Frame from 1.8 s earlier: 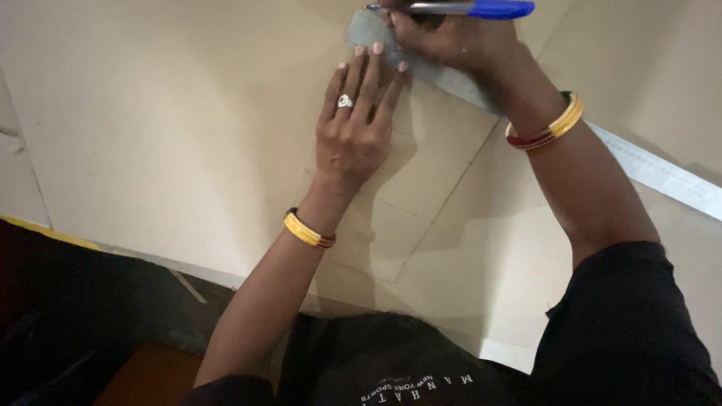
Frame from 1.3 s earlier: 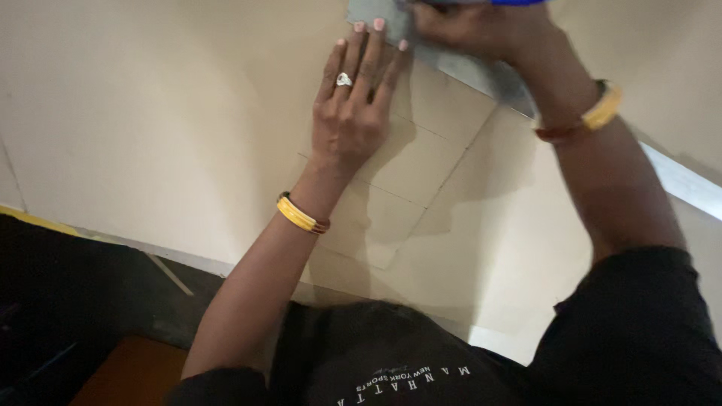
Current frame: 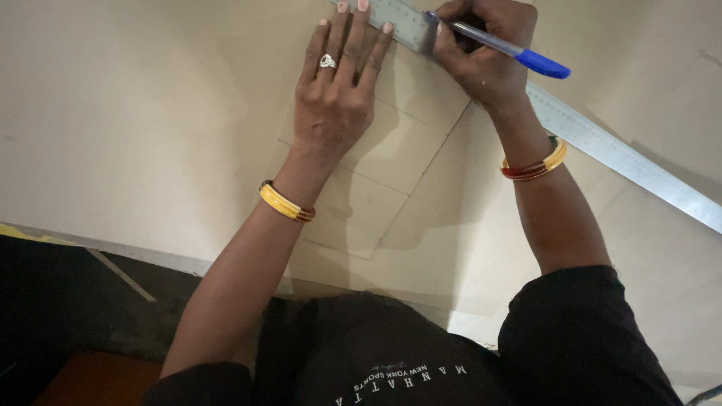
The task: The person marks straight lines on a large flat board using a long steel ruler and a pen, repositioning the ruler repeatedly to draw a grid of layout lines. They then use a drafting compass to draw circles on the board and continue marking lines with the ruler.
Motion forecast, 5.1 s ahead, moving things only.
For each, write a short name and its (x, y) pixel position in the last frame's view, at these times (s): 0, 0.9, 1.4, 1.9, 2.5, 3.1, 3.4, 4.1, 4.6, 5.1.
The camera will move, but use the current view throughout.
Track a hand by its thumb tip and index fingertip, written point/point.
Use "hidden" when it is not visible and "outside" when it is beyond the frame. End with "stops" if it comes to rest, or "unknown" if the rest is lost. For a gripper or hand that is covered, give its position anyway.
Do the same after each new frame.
long steel ruler: (553, 114) (602, 145) (538, 188) (472, 205) (461, 215) (456, 214) (454, 213) (457, 213) (449, 219) (418, 207)
blue ballpoint pen: (496, 44) (551, 130) (481, 178) (427, 196) (430, 216) (430, 214) (429, 216) (427, 222) (434, 223) (259, 86)
rectangular cardboard strip: (423, 51) (425, 31) (255, 57) (272, 138) stops
left hand: (361, 61)/(390, 24) (325, 200)/(261, 152) (168, 256)/(121, 227) (236, 141)/(225, 100) (243, 149)/(217, 104) (241, 151)/(216, 108) (232, 151)/(218, 108) (224, 147)/(214, 106) (228, 149)/(217, 103) (251, 161)/(229, 120)
right hand: (440, 24)/(440, 24) (532, 113)/(559, 90) (461, 164)/(480, 147) (397, 179)/(417, 161) (401, 195)/(421, 176) (398, 192)/(421, 175) (400, 195)/(422, 177) (397, 197)/(417, 178) (393, 199)/(409, 173) (205, 89)/(204, 78)

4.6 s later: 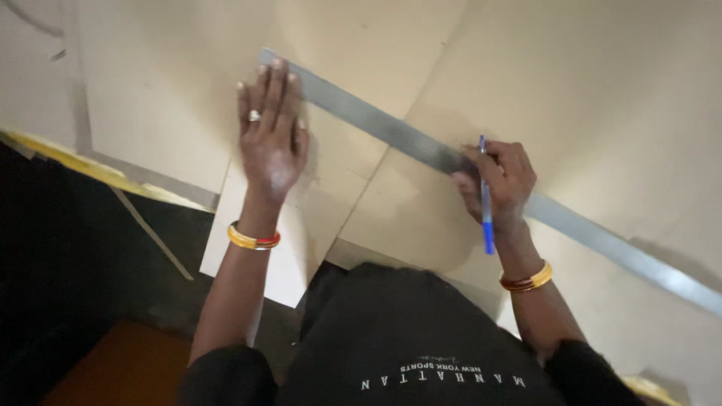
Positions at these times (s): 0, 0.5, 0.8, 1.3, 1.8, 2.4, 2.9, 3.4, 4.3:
long steel ruler: (502, 192) (494, 172) (498, 172) (533, 200) (591, 132) (587, 136) (581, 133) (569, 136) (577, 135)
blue ballpoint pen: (486, 195) (337, 50) (344, 54) (521, 191) (565, 142) (566, 144) (562, 145) stops
left hand: (294, 115)/(291, 70) (314, 127)/(300, 86) (316, 126)/(304, 82) (306, 119)/(296, 73) (327, 54)/outside (324, 50)/outside (323, 50)/outside (320, 53)/outside (323, 51)/outside
right hand: (447, 169)/(465, 145) (287, 51)/(288, 41) (302, 58)/(298, 48) (494, 163)/(504, 146) (537, 123)/(565, 102) (539, 122)/(566, 102) (535, 123)/(563, 102) (529, 124)/(557, 105) (530, 121)/(556, 104)

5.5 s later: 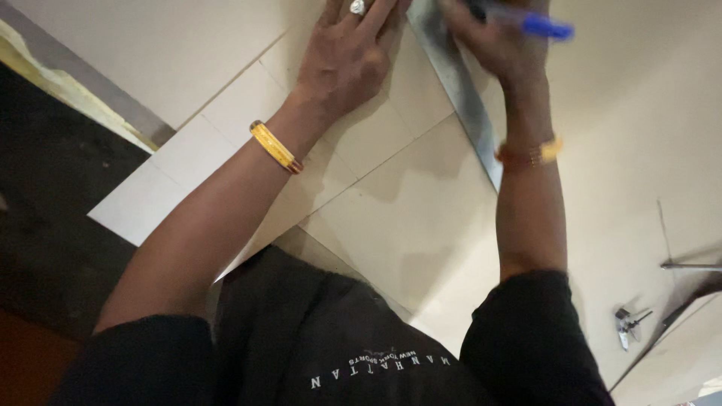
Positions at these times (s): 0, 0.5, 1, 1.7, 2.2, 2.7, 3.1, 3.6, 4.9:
long steel ruler: (496, 169) (509, 174) (502, 158) (502, 158) (505, 172) (519, 336) stops
blue ballpoint pen: hidden (504, 78) (501, 73) (498, 72) (538, 81) hidden hidden hidden hidden
rectangular cardboard strip: (361, 101) (361, 101) (361, 101) (361, 101) (361, 101) (361, 101) (299, 25) (472, 64) (387, 120)
left hand: (376, 42)/outside (372, 50)/(391, 5) (369, 54)/(388, 21) (373, 50)/(388, 18) (372, 54)/(389, 14) (322, 226)/(348, 209) (203, 216)/(217, 177) (301, 225)/(336, 215) (442, 115)/(462, 76)

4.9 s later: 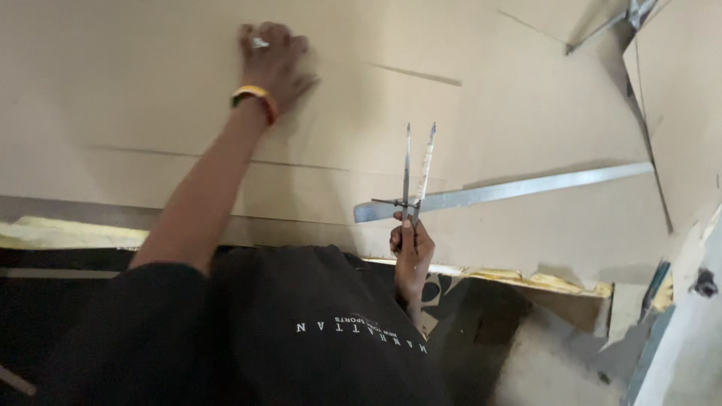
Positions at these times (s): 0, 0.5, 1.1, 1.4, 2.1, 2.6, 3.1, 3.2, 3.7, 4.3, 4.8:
rectangular cardboard strip: (271, 107) (246, 110) stops
metal drafting compass with taped pen: (415, 186) (407, 197) (399, 190) (399, 191) (408, 185) (413, 189) (397, 143) (393, 137) (437, 121) (438, 138) (415, 154)
left hand: (310, 80)/(297, 45) (392, 154)/(392, 166) (389, 152)/(394, 160) (389, 151)/(394, 159) (391, 166)/(392, 172) (394, 172)/(396, 175) (382, 131)/(387, 135) (376, 125)/(384, 127) (350, 170)/(359, 178) (346, 153)/(354, 158) (396, 144)/(406, 141)
right hand: (407, 221)/(395, 216) (405, 227)/(392, 226) (399, 222)/(387, 221) (398, 221)/(387, 221) (413, 203)/(408, 210) (425, 203)/(421, 208) (419, 170)/(421, 155) (420, 155)/(419, 142) (458, 130)/(453, 123) (462, 150)/(454, 135) (429, 174)/(431, 173)

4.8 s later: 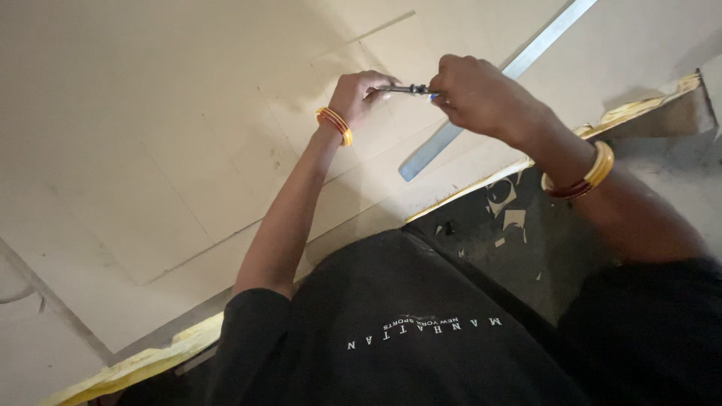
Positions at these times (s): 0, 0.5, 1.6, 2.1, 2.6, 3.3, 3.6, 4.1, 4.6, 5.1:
rectangular cardboard strip: (248, 158) (248, 158) (248, 158) (253, 146) (253, 148) (346, 98) (315, 104) stops
metal drafting compass with taped pen: (411, 89) (404, 88) (397, 75) (407, 63) (414, 40) (451, 47) (418, 115) (409, 123) (416, 123) (425, 115)
left hand: (388, 92)/(395, 81) (385, 86)/(396, 84) (318, 103)/(322, 81) (135, 262)/(102, 247) (123, 245)/(94, 243) (223, 180)/(207, 169) (370, 102)/(382, 104) (365, 100)/(377, 106) (374, 100)/(387, 107) (382, 110)/(395, 120)
right hand: (436, 101)/(438, 97) (401, 99)/(422, 92) (408, 68)/(415, 50) (416, 53)/(421, 40) (418, 17)/(427, 11) (486, 81)/(484, 75) (452, 146)/(442, 137) (443, 151)/(432, 137) (452, 144)/(442, 134) (454, 118)/(452, 109)

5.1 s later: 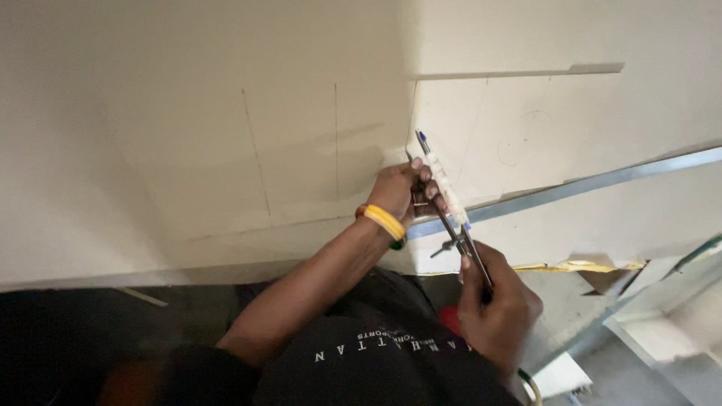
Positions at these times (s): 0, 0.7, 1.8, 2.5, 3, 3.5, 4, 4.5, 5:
metal drafting compass with taped pen: (449, 212) (457, 150) (452, 166) (480, 187) (459, 171) (416, 188) (473, 159) (330, 201) (328, 204)
left hand: (418, 156)/(423, 179) (428, 104)/(433, 119) (421, 129)/(436, 125) (449, 123)/(457, 131) (434, 118)/(440, 123) (270, 125)/(287, 112) (291, 166)/(305, 156) (282, 125)/(301, 118) (298, 127)/(312, 146)
right hand: (468, 258)/(473, 245) (481, 233)/(477, 213) (479, 222)/(482, 209) (458, 249)/(474, 199) (466, 237)/(456, 219) (448, 192)/(478, 174) (522, 168)/(527, 175) (349, 259)/(353, 243) (336, 269)/(336, 251)

